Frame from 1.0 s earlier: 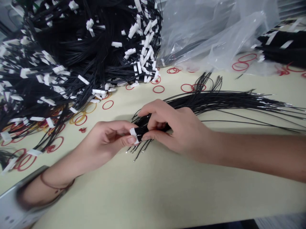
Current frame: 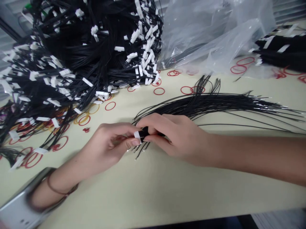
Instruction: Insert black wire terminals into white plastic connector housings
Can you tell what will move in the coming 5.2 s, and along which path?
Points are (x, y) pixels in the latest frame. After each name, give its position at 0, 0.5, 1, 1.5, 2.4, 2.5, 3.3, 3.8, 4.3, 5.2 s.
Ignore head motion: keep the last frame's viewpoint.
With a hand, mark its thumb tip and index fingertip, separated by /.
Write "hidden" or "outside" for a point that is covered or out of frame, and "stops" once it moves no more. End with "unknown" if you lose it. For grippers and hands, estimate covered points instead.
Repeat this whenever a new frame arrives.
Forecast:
black wire harness with white connector: (140, 135) (140, 136) (140, 139) (139, 134) (138, 134) (138, 134) (139, 131) (133, 125) stops
left hand: (137, 140)/(140, 142) (140, 141)/(142, 141) (140, 143)/(142, 148) (141, 137)/(140, 144) (140, 136)/(142, 138) (139, 137)/(142, 137) (139, 136)/(143, 135) (136, 126)/(138, 124) stops
right hand: (150, 137)/(140, 132) (150, 138)/(140, 130) (151, 139)/(138, 140) (146, 138)/(142, 136) (154, 131)/(145, 130) (153, 132)/(144, 132) (154, 121)/(152, 125) (165, 134)/(163, 131) (163, 133)/(160, 140) (154, 124)/(157, 129)

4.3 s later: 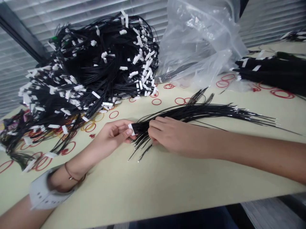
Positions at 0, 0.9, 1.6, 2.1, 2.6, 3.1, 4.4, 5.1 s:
single black wire with metal terminal: hidden (148, 129) (148, 132) (146, 133) (147, 131) (145, 132) (143, 132) (143, 135)
left hand: (136, 131)/(138, 130) (135, 130)/(138, 130) (136, 131)/(138, 135) (138, 135)/(142, 133) (136, 131)/(138, 132) (138, 133)/(142, 136) (139, 132)/(139, 133) (141, 134)/(141, 138)
right hand: (159, 137)/(157, 143) (152, 130)/(155, 134) (153, 132)/(154, 137) (151, 133)/(153, 137) (154, 126)/(150, 131) (150, 131)/(151, 134) (149, 133)/(145, 134) (149, 131)/(147, 132)

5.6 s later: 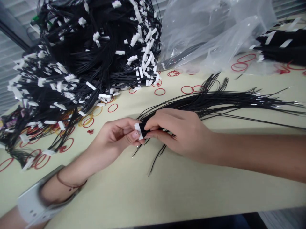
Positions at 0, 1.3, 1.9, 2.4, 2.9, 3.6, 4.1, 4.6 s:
black wire harness with white connector: (141, 130) (140, 130) (140, 107) (148, 69) hidden hidden hidden hidden
left hand: (145, 133)/(145, 135) (141, 134)/(145, 133) (137, 120)/(138, 110) (181, 110)/(175, 113) (187, 119)/(181, 118) (230, 115)/(202, 101) (188, 108)/(181, 93) (187, 110)/(180, 94)
right hand: (149, 132)/(147, 132) (156, 129)/(147, 135) (144, 116)/(150, 114) (150, 78)/(172, 88) unknown

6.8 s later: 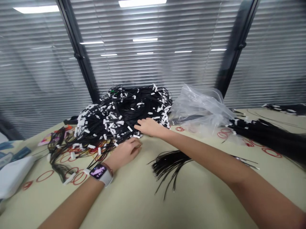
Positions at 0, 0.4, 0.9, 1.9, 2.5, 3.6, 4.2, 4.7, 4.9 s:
black wire harness with two white connectors: (137, 134) (166, 63) (164, 66) (199, 57) (146, 140) (159, 145) (171, 143) (177, 142) (178, 141)
left hand: (141, 147)/(144, 146) (142, 150)/(147, 149) (139, 145)/(144, 137) (141, 146)/(143, 135) (145, 144)/(146, 143) (143, 147)/(144, 146) (150, 156)/(154, 153) (154, 158)/(156, 155) (155, 159)/(158, 156)
right hand: (139, 126)/(136, 126) (168, 61)/(163, 63) (166, 67)/(161, 74) (199, 64)/(182, 71) (149, 144)/(149, 140) (183, 142)/(181, 140) (162, 165)/(164, 169) (161, 153)/(161, 157) (163, 153)/(162, 158)

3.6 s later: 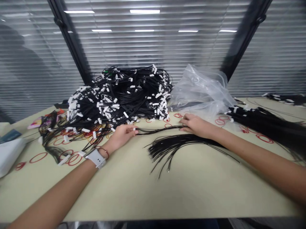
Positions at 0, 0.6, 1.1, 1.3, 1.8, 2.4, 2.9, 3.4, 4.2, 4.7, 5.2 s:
black wire harness with two white connectors: (155, 130) (168, 128) (174, 127) (175, 127) stops
single black wire with metal terminal: hidden hidden hidden (155, 138) (155, 141) (153, 143) (154, 143) (154, 144) (154, 145) (154, 145) hidden
left hand: (139, 132)/(140, 131) (145, 141)/(149, 138) (149, 142)/(152, 140) (151, 143)/(154, 141) (151, 144)/(154, 142) (151, 145)/(155, 141) (152, 146)/(155, 141) (152, 146)/(156, 141) (152, 147)/(156, 142) (155, 149)/(158, 143) (158, 149)/(162, 142)
right hand: (180, 128)/(178, 126) (157, 149)/(159, 153) (157, 138)/(157, 142) (159, 138)/(158, 143) (158, 140)/(160, 145) (158, 142)/(158, 147) (158, 143)/(158, 147) (158, 144)/(158, 148) (157, 145)/(158, 149) (157, 144)/(158, 149) (159, 142)/(158, 146)

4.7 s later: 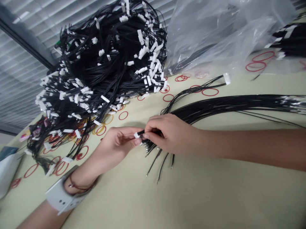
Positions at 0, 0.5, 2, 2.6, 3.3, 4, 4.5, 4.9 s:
left hand: (146, 141)/(151, 130) (149, 141)/(155, 128) (150, 142)/(152, 132) (145, 133)/(146, 129) (145, 137)/(147, 128) stops
right hand: (148, 133)/(151, 139) (149, 131)/(150, 136) (150, 132)/(148, 136) (150, 123)/(153, 128) (152, 129)/(151, 133) (148, 124)/(147, 130) (149, 127)/(150, 132) (149, 128)/(149, 134)

